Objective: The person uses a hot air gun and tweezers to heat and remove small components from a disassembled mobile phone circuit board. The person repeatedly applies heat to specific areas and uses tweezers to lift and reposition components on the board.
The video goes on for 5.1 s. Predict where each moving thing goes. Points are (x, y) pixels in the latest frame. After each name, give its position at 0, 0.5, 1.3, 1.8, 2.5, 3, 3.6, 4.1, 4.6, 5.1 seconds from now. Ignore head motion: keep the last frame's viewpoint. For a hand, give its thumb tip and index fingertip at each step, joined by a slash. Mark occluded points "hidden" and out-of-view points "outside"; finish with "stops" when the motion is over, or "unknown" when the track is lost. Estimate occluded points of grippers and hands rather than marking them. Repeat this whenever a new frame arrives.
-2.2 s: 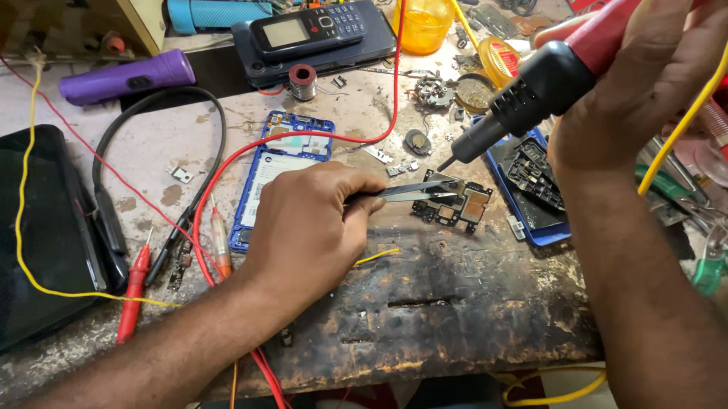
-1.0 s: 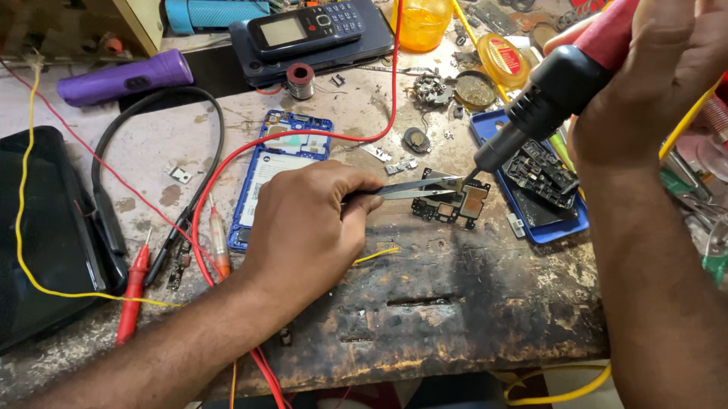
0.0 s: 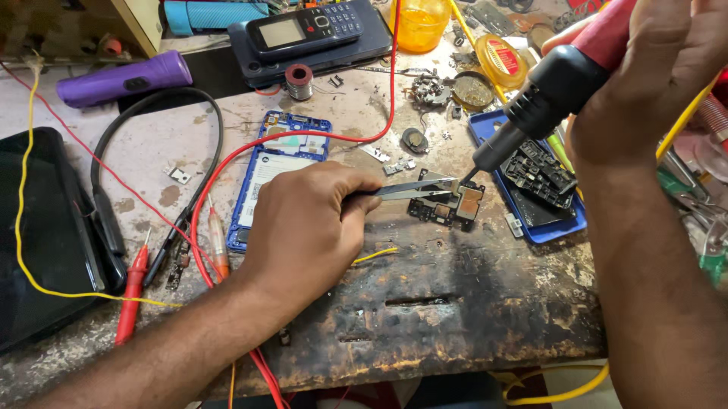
red and black hot air gun: (585, 62) (575, 67) (573, 65) (569, 68) (569, 67) (576, 69) outside outside (649, 135) (642, 175)
metal tweezers: (400, 191) (400, 192) (400, 194) (400, 194) (399, 195) (396, 189) (351, 153) (369, 139) (366, 123) (319, 34)
phone circuit board with copper patch: (446, 202) (446, 204) (445, 206) (444, 207) (442, 207) (450, 217) stops
left hand: (365, 200)/(376, 182) (367, 201)/(376, 184) (366, 204)/(376, 187) (368, 203)/(377, 186) (366, 205)/(377, 186) (367, 202)/(371, 185) (330, 187)/(318, 157) (377, 162)/(365, 159) (365, 144)/(353, 147) (331, 60)/(305, 75)
right hand: (663, 4)/(626, 23) (639, 14)/(625, 10) (639, 14)/(621, 15) (635, 18)/(616, 21) (637, 19)/(621, 14) (658, 19)/outside outside outside (677, 209)/(720, 144) (653, 258)/(706, 198)

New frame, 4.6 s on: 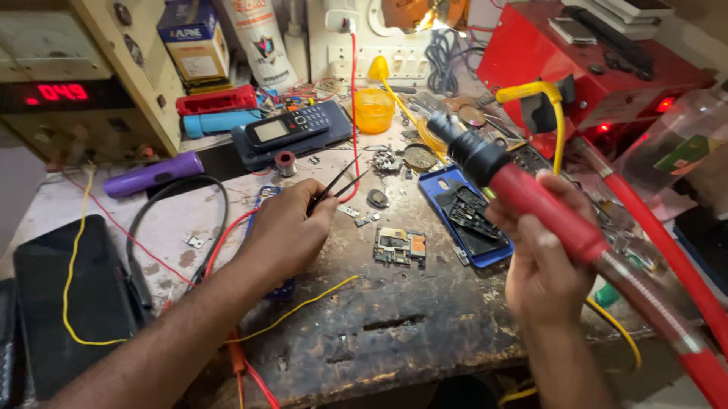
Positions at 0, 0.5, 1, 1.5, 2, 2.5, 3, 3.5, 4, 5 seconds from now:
red and black hot air gun: (506, 178) (513, 204) (521, 206) (518, 205) (545, 209) (598, 248) hidden hidden hidden (701, 261)
metal tweezers: (333, 189) (299, 137) (375, 185) (289, 152) (392, 187) (530, 235) (684, 268) (639, 233) (369, 179) (397, 180)
green-handled cutting pliers: (614, 284) (614, 284) (614, 284) (614, 284) (614, 284) (614, 284) (623, 268) (635, 245) (416, 202) (426, 220)
left hand: (332, 202)/(327, 206) (307, 152)/(291, 162) (382, 204)/(364, 207) (296, 171)/(286, 153) (359, 151)/(343, 165) (544, 251)/(524, 243) (653, 289)/(644, 274) (593, 225)/(599, 218) (376, 200)/(393, 186) (386, 203)/(404, 196)
right hand: (531, 222)/(548, 179) (532, 259)/(554, 214) (534, 257)/(557, 224) (531, 256)/(557, 222) (549, 261)/(585, 228) (581, 321)/(657, 304) outside outside outside (666, 327)/(706, 300)

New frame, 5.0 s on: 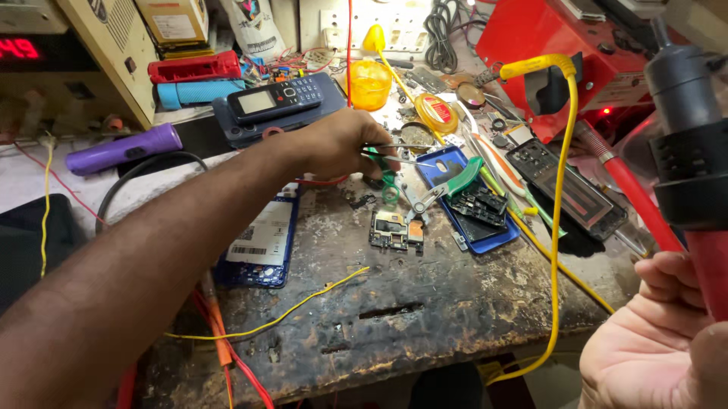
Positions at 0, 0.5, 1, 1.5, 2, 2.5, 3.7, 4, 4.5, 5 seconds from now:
red and black hot air gun: (711, 233) (702, 227) (685, 232) (658, 222) (651, 223) (644, 222) (613, 208) (457, 197) (435, 175) (446, 177)
metal tweezers: (389, 152) (365, 153) (317, 173) (348, 165) (368, 170) (372, 169) (363, 194) (358, 217) (360, 238) (345, 231)
green-handled cutting pliers: (419, 195) (404, 187) (374, 213) (384, 189) (396, 194) (399, 194) (385, 181) stops
thin yellow wire: (171, 335) (171, 335) (171, 335) (171, 335) (171, 335) (171, 335) (171, 335) (171, 335) (72, 347) (73, 356)
left hand: (377, 176)/(397, 169) (360, 175)/(381, 164) (325, 195)/(342, 187) (340, 178)/(355, 169) (355, 179)/(372, 168) (362, 180)/(382, 169) (349, 214)/(355, 212) (346, 232)/(355, 209) (344, 250)/(351, 233) (355, 248)/(352, 229)
right hand: (673, 300)/(711, 273) (666, 303)/(704, 277) (655, 300)/(691, 273) (640, 294)/(674, 266) (633, 292)/(664, 265) (634, 294)/(666, 266) (599, 278)/(629, 246) (430, 259)/(466, 219) (401, 247)/(430, 195) (418, 244)/(452, 195)

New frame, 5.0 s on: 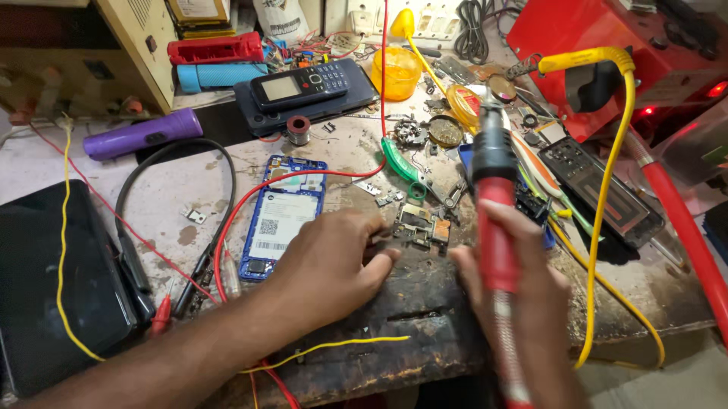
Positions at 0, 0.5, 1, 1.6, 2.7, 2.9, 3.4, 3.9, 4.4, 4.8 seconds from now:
red and black hot air gun: (495, 184) (598, 217) (630, 162) (515, 122) (509, 125) stops
metal tweezers: (381, 236) (391, 215) (386, 215) hidden (393, 210) stops
left hand: (392, 256)/(387, 234) (355, 233)/(371, 200) (355, 235)/(367, 216) (359, 231)/(369, 213) (360, 236)/(369, 216) (361, 233)/(372, 214) (364, 231)/(372, 213) (361, 235)/(369, 224) (364, 239)/(368, 223) (368, 235)/(367, 224)
right hand: (459, 253)/(501, 204) (647, 274)/(654, 242) (667, 171)/(667, 113) (572, 96)/(603, 34) (561, 99)/(565, 58) (564, 96)/(566, 58) (556, 99)/(566, 54) (559, 97)/(565, 56) (560, 96)/(568, 53) (563, 96)/(566, 60)

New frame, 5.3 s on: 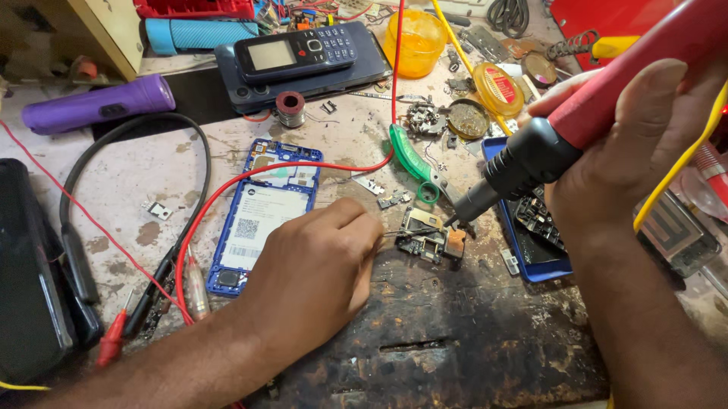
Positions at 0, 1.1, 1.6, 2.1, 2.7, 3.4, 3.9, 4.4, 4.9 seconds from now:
right hand: (656, 101)/(659, 39) (656, 100)/(649, 45) (658, 98)/(649, 50) (653, 101)/(654, 41) (652, 105)/(651, 48) (656, 101)/(648, 52) (652, 107)/(654, 47) (652, 107)/(654, 48) (656, 96)/(645, 56)

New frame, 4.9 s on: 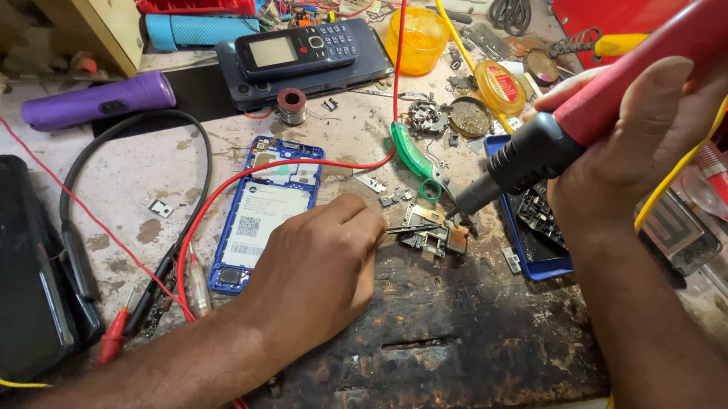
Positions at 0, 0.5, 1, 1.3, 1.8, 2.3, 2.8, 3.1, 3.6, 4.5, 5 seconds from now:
right hand: (663, 94)/(651, 53) (665, 97)/(649, 62) (668, 91)/(646, 63) (662, 97)/(644, 64) (665, 95)/(644, 65) (667, 98)/(642, 66) (668, 99)/(636, 69) (667, 97)/(635, 74) (665, 98)/(641, 63) (660, 98)/(644, 51) (656, 105)/(642, 51)

